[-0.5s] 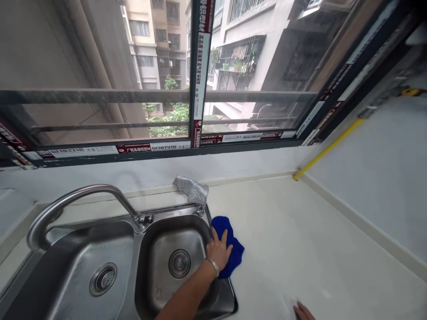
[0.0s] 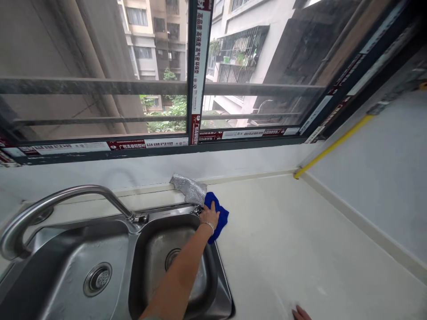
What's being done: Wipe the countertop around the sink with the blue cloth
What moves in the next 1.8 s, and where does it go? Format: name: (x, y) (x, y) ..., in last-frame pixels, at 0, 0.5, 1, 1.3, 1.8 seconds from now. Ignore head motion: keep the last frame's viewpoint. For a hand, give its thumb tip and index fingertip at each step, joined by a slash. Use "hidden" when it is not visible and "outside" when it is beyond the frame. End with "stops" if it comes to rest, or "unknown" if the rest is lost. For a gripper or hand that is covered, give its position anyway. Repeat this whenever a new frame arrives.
blue cloth: (216, 217) (223, 235) (252, 300) (268, 311) (261, 307)
left hand: (219, 212)/(212, 201) (223, 235)/(221, 220) outside/(262, 297) (259, 319)/(281, 305) (243, 301)/(241, 292)

